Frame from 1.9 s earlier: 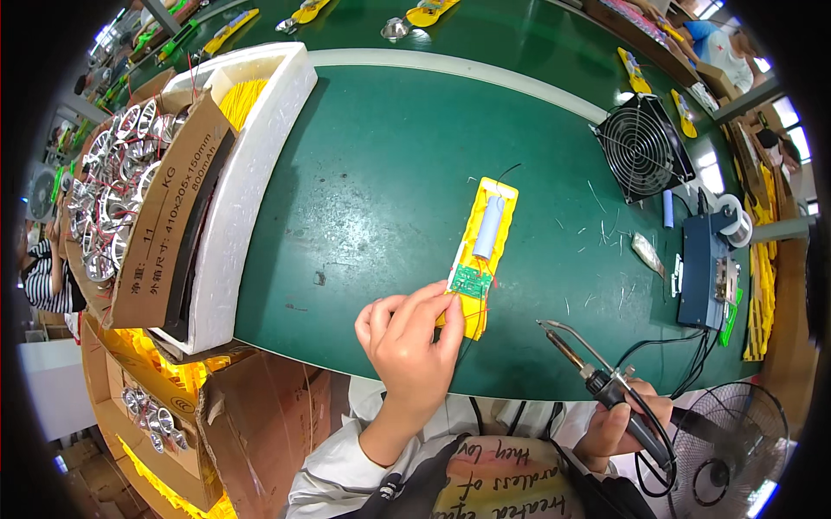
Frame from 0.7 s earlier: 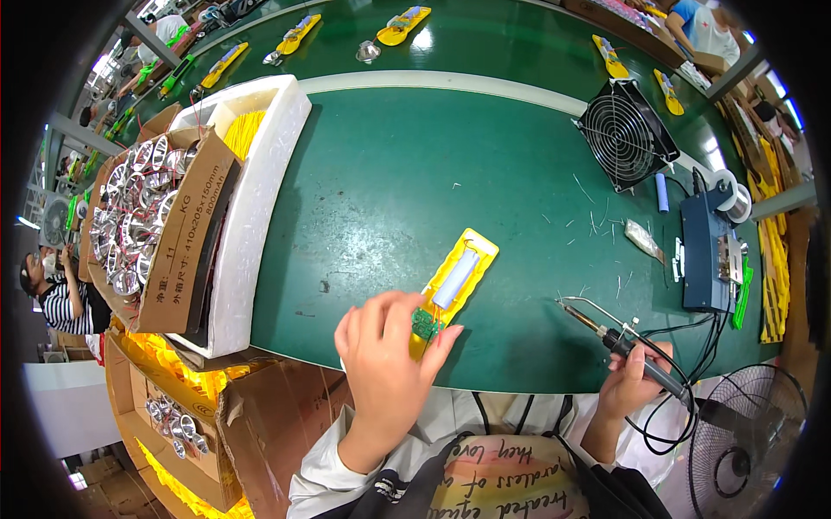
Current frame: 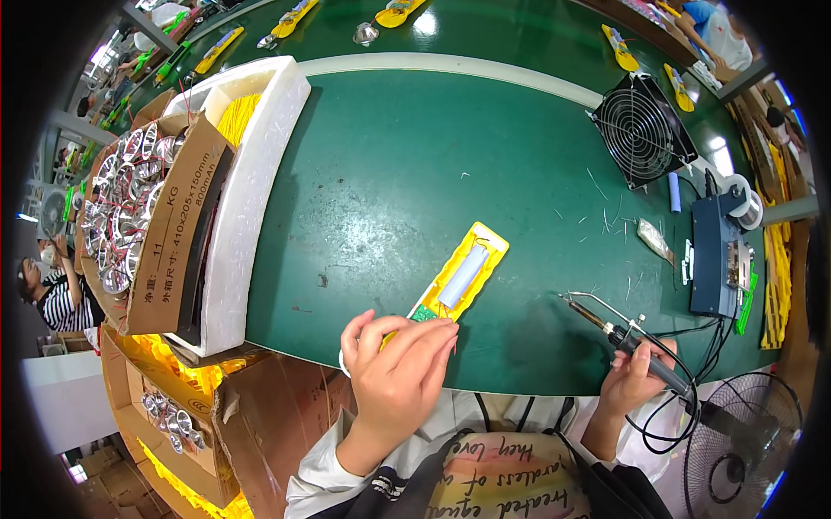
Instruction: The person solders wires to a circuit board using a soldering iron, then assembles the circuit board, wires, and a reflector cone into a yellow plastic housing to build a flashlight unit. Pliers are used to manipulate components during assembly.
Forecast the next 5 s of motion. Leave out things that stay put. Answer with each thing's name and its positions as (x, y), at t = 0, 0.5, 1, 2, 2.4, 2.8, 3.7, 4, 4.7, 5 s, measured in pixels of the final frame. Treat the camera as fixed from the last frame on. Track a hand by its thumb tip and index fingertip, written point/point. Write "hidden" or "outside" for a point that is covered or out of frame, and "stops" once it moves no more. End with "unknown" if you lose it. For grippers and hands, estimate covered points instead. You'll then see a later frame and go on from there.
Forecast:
soldering iron: (630, 345) (626, 343) (638, 358) (530, 391) (520, 379) (522, 378) (519, 377) (517, 377) (542, 392) (572, 400)
yellow flashlight housing with battery and board: (457, 283) (445, 288) (399, 311) (297, 304) (293, 297) (298, 297) (299, 298) (297, 297) (310, 306) (357, 303)
silver reflector cone with wires: (348, 361) (340, 363) (340, 363) (316, 341) (318, 337) (322, 336) (322, 335) (320, 333) (319, 345) (324, 347)
left hand: (445, 342)/(448, 331) (450, 331)/(429, 288) (404, 376)/(403, 366) (424, 355)/(416, 350) (426, 355)/(418, 351) (426, 356)/(421, 353) (427, 355)/(421, 353) (424, 353)/(419, 353) (419, 354)/(416, 353) (411, 353)/(408, 351)
right hand: (645, 344)/(647, 345) (644, 343)/(646, 342) (657, 360)/(656, 358) (523, 403)/(559, 408) (516, 384)/(560, 371) (518, 384)/(564, 366) (517, 385)/(562, 370) (517, 385)/(561, 374) (544, 412)/(597, 384) (572, 419)/(611, 396)

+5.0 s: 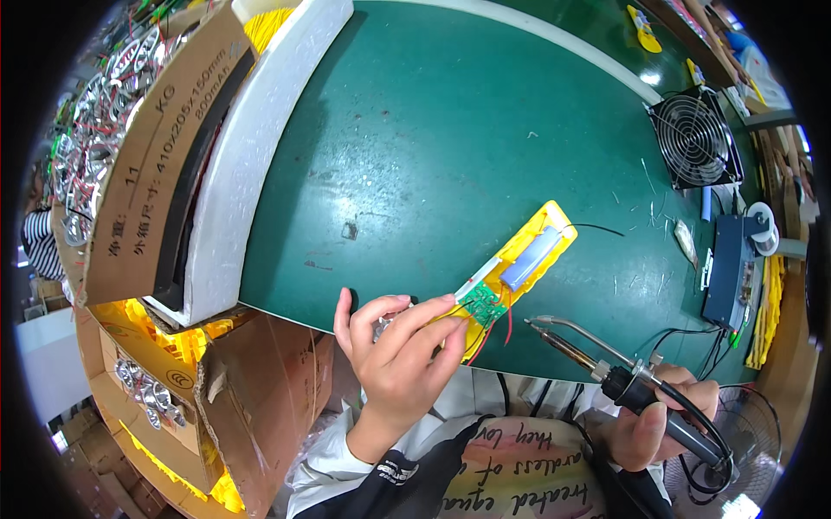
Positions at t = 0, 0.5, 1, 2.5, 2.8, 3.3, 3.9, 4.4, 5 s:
soldering iron: (632, 392) (680, 345) (682, 308) (703, 309) (703, 309) (691, 306) (693, 306) (700, 325) (691, 326)
yellow flashlight housing with battery and board: (512, 275) (532, 183) outside outside stops
silver reflector cone with wires: (388, 327) hidden hidden outside stops
silver reflector cone with wires: hidden hidden hidden hidden hidden (92, 163) (261, 231) (442, 299) (442, 278)
left hand: (448, 328)/(449, 327) (481, 236)/(462, 184) outside (434, 305)/(405, 266) (160, 163)/(143, 136) (108, 136)/(104, 137) (422, 287)/(430, 255) (459, 286)/(456, 265) (449, 289)/(447, 285)
right hand: (636, 411)/(665, 390) (695, 352)/(691, 353) (688, 313)/(685, 317) (718, 323)/(713, 326) (715, 312)/(707, 317) (704, 317)/(697, 312) (710, 317)/(704, 311) (716, 334)/(707, 330) (707, 331)/(702, 328)

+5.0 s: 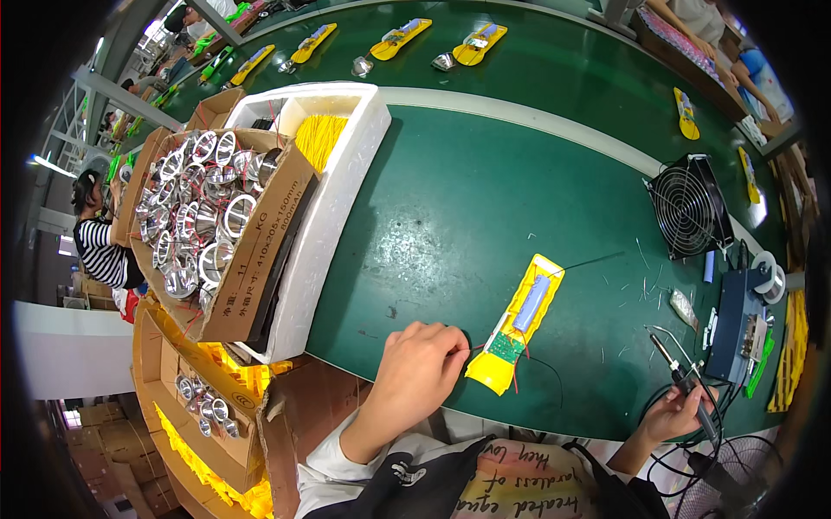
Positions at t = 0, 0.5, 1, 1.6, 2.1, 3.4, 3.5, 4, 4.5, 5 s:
soldering iron: (686, 384) (669, 386) (660, 388) (658, 383) (667, 373) (670, 374) (669, 373) (666, 370) stops
silver reflector cone with wires: (457, 345) (449, 375) (466, 387) (457, 376) (449, 366) stops
cardboard box of reflector cones: (218, 227) (218, 227) (218, 227) (218, 227) (218, 227) (213, 226) (213, 224) (212, 204) (220, 182) (217, 179)
left hand: (459, 355)/(458, 351) (471, 361)/(469, 361) (483, 373)/(481, 367) (513, 382)/(531, 352) (310, 379)/(306, 370) (212, 338)/(208, 333) (209, 330)/(203, 321) (201, 299)/(195, 290) (207, 273)/(205, 262) (209, 280)/(212, 265)
right hand: (701, 388)/(698, 385) (688, 391)/(685, 387) (674, 391)/(675, 392) (675, 383)/(674, 384) (686, 378)/(681, 377) (689, 379)/(684, 375) (687, 376)/(683, 373) (686, 372)/(679, 370) stops

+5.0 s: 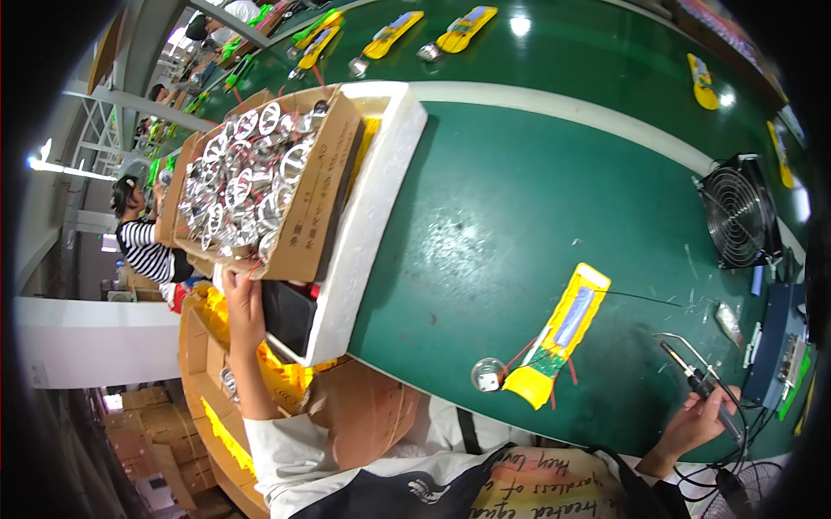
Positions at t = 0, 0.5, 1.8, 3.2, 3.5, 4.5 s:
soldering iron: (702, 385) (711, 393) (621, 442) (616, 427) stops
cardboard box of reflector cones: (260, 182) (279, 185) stops
left hand: (256, 278)/(259, 264) (497, 390)/(499, 375) (522, 385)/(519, 387) (520, 394)/(519, 398) (520, 394)/(519, 399) (522, 388)/(519, 389)
right hand: (723, 389)/(716, 392) (729, 399)/(723, 395) (607, 465)/(649, 449) (617, 445)/(646, 432) stops

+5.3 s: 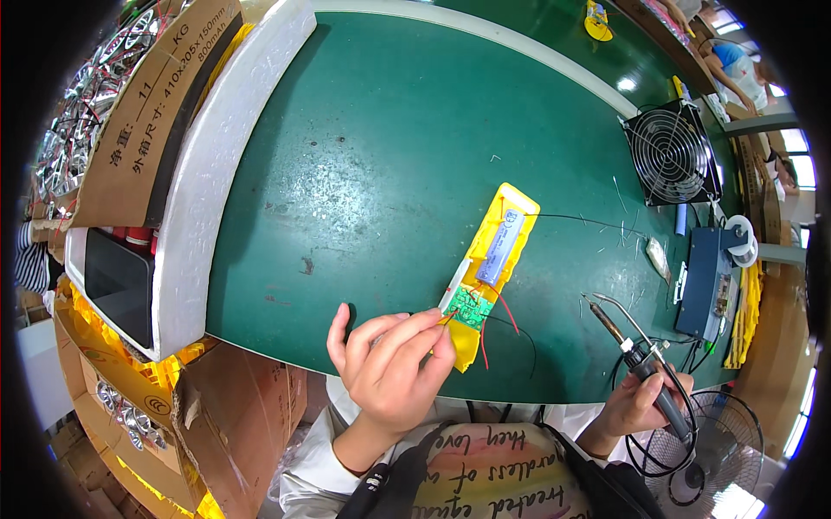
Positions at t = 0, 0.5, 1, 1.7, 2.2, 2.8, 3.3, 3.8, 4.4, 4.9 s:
soldering iron: (643, 366) (644, 373) (608, 407) (577, 382) (577, 386) (574, 384) (600, 398) (633, 396) (660, 335) (649, 337)
yellow flashlight housing with battery and board: (488, 272) (488, 272) (488, 272) (488, 272) (488, 272) (488, 272) (488, 272) (486, 269) (495, 184) outside
silver reflector cone with wires: hidden hidden (399, 372) hidden hidden hidden hidden hidden (437, 247) (423, 76)
left hand: (438, 335)/(435, 333) (428, 345)/(425, 332) (446, 350)/(449, 347) (452, 348)/(456, 342) (452, 346)/(456, 343) (451, 345)/(454, 343) (449, 342)/(452, 339) (435, 342)/(433, 334) (449, 229)/(435, 169) outside
right hand: (659, 375)/(663, 372) (664, 383)/(662, 376) (616, 435)/(643, 408) (589, 400)/(607, 379) (590, 405)/(607, 382) (590, 407)/(607, 383) (612, 420)/(632, 397) (650, 412)/(651, 400) (679, 344)/(669, 343) (657, 325)/(650, 327)

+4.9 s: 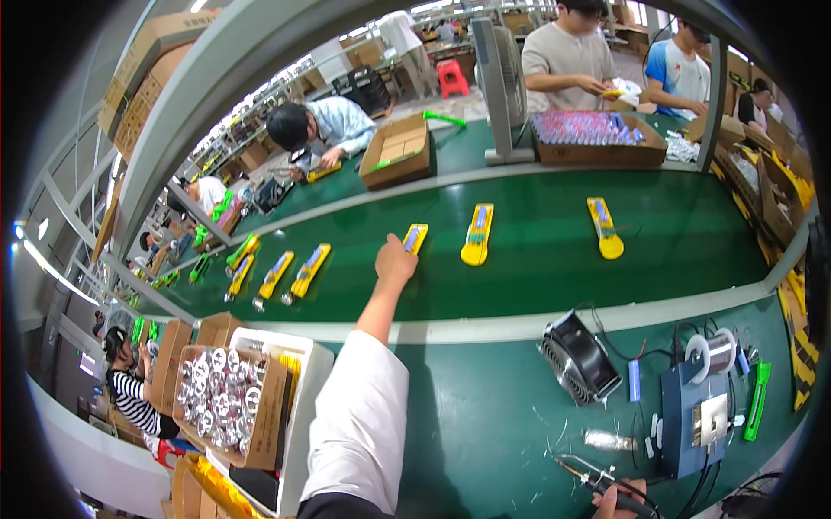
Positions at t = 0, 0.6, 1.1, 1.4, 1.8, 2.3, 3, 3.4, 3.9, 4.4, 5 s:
soldering iron: (610, 494) (618, 476) (622, 469) (625, 462) (620, 454) (619, 464) (626, 467) (630, 471) (626, 469) (599, 494) (574, 516)
yellow flashlight housing with battery and board: (412, 244) (392, 253) stops
yellow flashlight housing with battery and board: (478, 234) (469, 251) (436, 480) stops
silver reflector cone with wires: (386, 388) (367, 295) stops
bunch of silver reflector cones: hidden hidden hidden hidden hidden (183, 358) (360, 436) (339, 444) stops
silver reflector cone with wires: hidden hidden hidden hidden hidden hidden (356, 474) (356, 474) (359, 503) (367, 506) outside
left hand: (410, 259)/(396, 248) (477, 277)/(469, 277) (433, 511)/(417, 500) (216, 364)/(196, 348) (238, 366)/(223, 344) (191, 359)/(175, 349) (367, 449)/(354, 420) (346, 469)/(329, 456) (372, 503)/(363, 490) (381, 494)/(379, 494) (432, 512)/(426, 510)
right hand: (613, 485)/(616, 484) (628, 476)/(627, 476) (637, 472)/(639, 475) (635, 463)/(638, 466) (630, 457)/(634, 456) (625, 462)/(628, 462) (639, 466)/(642, 462) (645, 471)/(646, 468) (643, 470)/(644, 468) (613, 492)/(622, 491) outside/(597, 514)

